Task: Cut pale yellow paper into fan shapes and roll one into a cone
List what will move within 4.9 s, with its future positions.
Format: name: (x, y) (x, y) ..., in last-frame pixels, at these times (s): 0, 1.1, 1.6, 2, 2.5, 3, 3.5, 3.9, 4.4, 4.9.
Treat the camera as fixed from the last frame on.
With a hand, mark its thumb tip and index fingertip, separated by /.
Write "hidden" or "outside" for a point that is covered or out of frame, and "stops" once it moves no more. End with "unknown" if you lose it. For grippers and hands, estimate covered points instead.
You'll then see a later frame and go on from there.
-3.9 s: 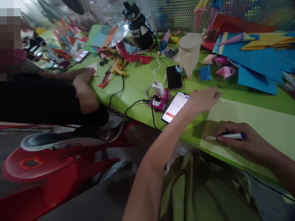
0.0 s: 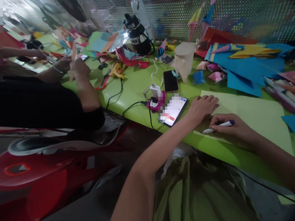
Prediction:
white pen with purple end: (218, 127) (235, 133) (248, 137) (261, 141) (278, 146) (294, 151) outside (288, 112) (228, 94) (226, 94)
left hand: (217, 104)/(215, 103) (217, 106)/(214, 104) (217, 106)/(214, 104) (217, 105)/(214, 104) (216, 105)/(214, 103) (215, 104)/(215, 102) (234, 136)/(231, 135) (220, 110)/(219, 108) (219, 109)/(215, 109) (219, 106)/(214, 106)
right hand: (210, 127)/(213, 131) (227, 132)/(229, 137) (238, 135)/(241, 140) (251, 139)/(253, 144) (268, 144)/(268, 148) (285, 148)/(283, 153) (289, 147)/(286, 153) (280, 110)/(270, 108) (224, 92)/(222, 92) (222, 93)/(220, 93)

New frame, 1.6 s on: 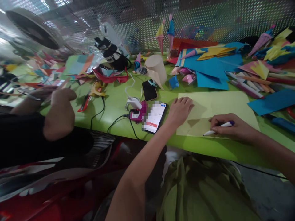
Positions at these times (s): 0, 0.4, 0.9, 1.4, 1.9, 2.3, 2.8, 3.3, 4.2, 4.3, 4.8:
white pen with purple end: (219, 128) (230, 130) (243, 131) (257, 132) (258, 133) (242, 100) (199, 93) (198, 93) (203, 94) (203, 94) (207, 93)
left hand: (193, 105)/(191, 104) (192, 105)/(191, 104) (192, 105)/(191, 103) (191, 104)/(191, 102) (210, 130)/(209, 130) (195, 108)/(195, 106) (194, 108)/(192, 108) (193, 106)/(191, 106) stops
right hand: (211, 129)/(215, 133) (221, 130)/(226, 134) (235, 131)/(238, 135) (249, 131)/(251, 137) (252, 130)/(253, 136) (236, 100)/(230, 99) (195, 92)/(195, 92) (194, 93)/(194, 93) (199, 93)/(198, 93) (199, 93)/(198, 93) (204, 92)/(202, 93)

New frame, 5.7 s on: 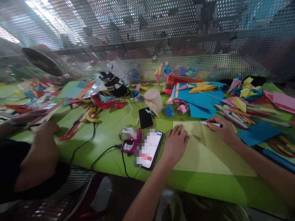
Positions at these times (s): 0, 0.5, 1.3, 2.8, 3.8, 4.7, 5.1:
white pen with purple end: (212, 124) (217, 124) hidden (235, 127) (245, 133) (254, 143) (259, 150)

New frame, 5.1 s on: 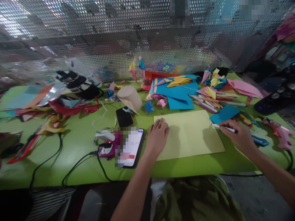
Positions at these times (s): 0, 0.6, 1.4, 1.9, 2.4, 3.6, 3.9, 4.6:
white pen with purple end: (225, 128) (229, 137) (230, 143) (230, 145) (229, 153) (215, 163) (213, 163) hidden
left hand: (168, 128)/(168, 129) (168, 128)/(168, 129) (173, 128)/(172, 129) (206, 133)/(204, 137) (205, 131)/(202, 136) (204, 131)/(201, 135) (204, 131)/(201, 135) (197, 124)/(198, 125)
right hand: (220, 127)/(219, 127) (223, 136)/(222, 135) (224, 143)/(223, 141) (225, 144)/(223, 142) (223, 152)/(220, 150) (209, 162)/(208, 161) (206, 162)/(205, 162) unknown

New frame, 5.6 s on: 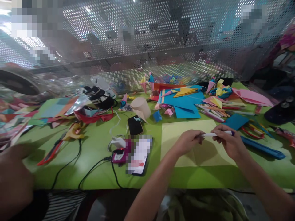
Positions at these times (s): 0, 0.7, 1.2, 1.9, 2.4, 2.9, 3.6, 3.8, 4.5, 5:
pale yellow paper sheet: (193, 142) (193, 142) (193, 142) (193, 142) (197, 142) (193, 129) (193, 117) (192, 117) (196, 120) (195, 119)
white pen with purple end: (218, 134) (220, 135) (221, 135) (212, 101) hidden hidden hidden hidden hidden hidden
left hand: (201, 138)/(205, 140) (207, 141)/(207, 141) (211, 139)/(211, 131) (177, 127)/(171, 122) (176, 128)/(172, 125) (171, 117)/(163, 110) (157, 112)/(158, 111) (167, 114)/(168, 113) (166, 114)/(168, 113) (170, 115)/(173, 113)
right hand: (214, 131)/(214, 133) (217, 126)/(219, 136) (217, 126)/(217, 136) (206, 108)/(206, 101) (202, 123)/(198, 117) unknown

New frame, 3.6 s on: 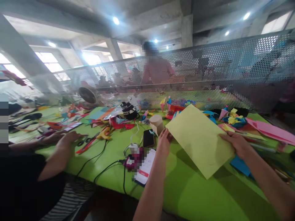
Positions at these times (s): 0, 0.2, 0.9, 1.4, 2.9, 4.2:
pale yellow paper sheet: (201, 139) (199, 139) (202, 142) (201, 141) (199, 130) (199, 143)
left hand: (170, 128)/(170, 128) (177, 132)/(178, 131) (176, 132)/(178, 132) (180, 134)/(183, 132) (187, 139)/(187, 135) (173, 130)/(177, 129)
right hand: (218, 136)/(218, 133) (217, 136)/(215, 133) (217, 147)/(216, 123) (215, 137)/(215, 135) (217, 134)/(218, 132) (219, 138)/(222, 139)

